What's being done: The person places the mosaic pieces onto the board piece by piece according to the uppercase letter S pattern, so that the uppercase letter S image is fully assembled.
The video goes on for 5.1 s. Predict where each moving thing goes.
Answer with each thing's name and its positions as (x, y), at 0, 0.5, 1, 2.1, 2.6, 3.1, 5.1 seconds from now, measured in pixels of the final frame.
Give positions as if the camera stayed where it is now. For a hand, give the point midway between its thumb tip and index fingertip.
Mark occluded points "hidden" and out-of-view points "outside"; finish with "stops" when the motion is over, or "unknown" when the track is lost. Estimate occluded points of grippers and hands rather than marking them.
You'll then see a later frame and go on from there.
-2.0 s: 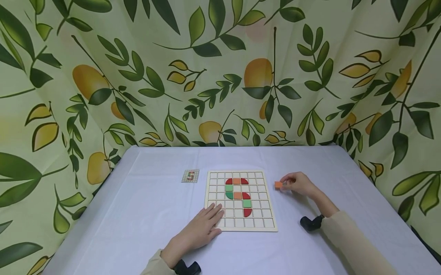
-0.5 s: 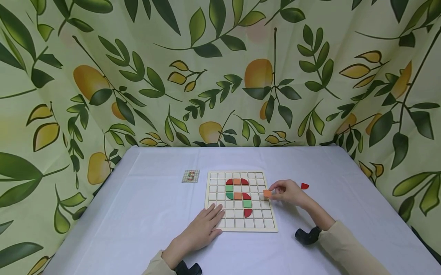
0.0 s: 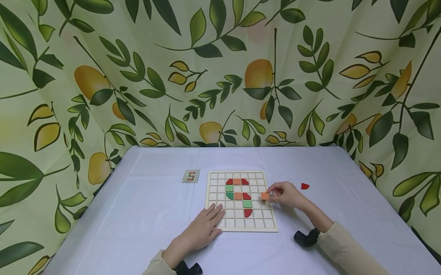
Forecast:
orange square mosaic tile: (265, 196) (262, 200) (260, 202) (256, 206) (254, 208) (251, 209) (240, 213)
right hand: (270, 200) (266, 203) (264, 206) (260, 210) (258, 212) (255, 213) (244, 216)

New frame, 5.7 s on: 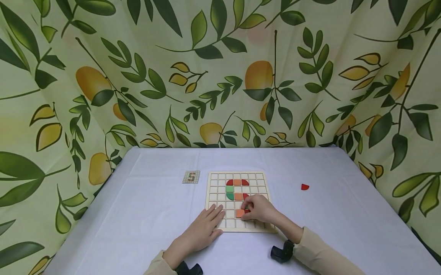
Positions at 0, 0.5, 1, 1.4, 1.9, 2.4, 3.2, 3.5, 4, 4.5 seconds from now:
right hand: (244, 218) (243, 218) (247, 214) (254, 210) (264, 207) (274, 204) (288, 201) (292, 199) (297, 197) (302, 193)

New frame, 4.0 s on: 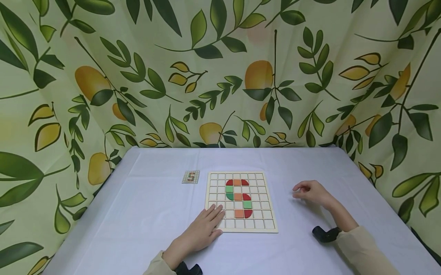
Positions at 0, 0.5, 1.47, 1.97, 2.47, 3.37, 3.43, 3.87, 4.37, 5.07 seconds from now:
red quarter-circle mosaic tile: (305, 187) (305, 187) (304, 186) (302, 188) (302, 189) (295, 189) (294, 189) (289, 191) (285, 192) (277, 195)
right hand: (297, 197) (302, 193) (309, 189) (308, 191) (309, 191) (301, 193) (301, 193) (294, 195) (290, 197) (282, 200)

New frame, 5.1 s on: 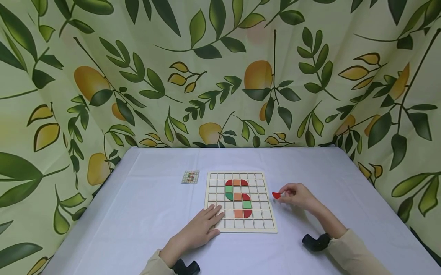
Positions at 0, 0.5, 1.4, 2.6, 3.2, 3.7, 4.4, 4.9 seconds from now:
red quarter-circle mosaic tile: (276, 196) (270, 198) (260, 203) (247, 208) (241, 210) (237, 212) (233, 213) (231, 213)
right hand: (282, 200) (275, 202) (264, 207) (251, 212) (245, 214) (242, 217) (237, 217) (234, 218)

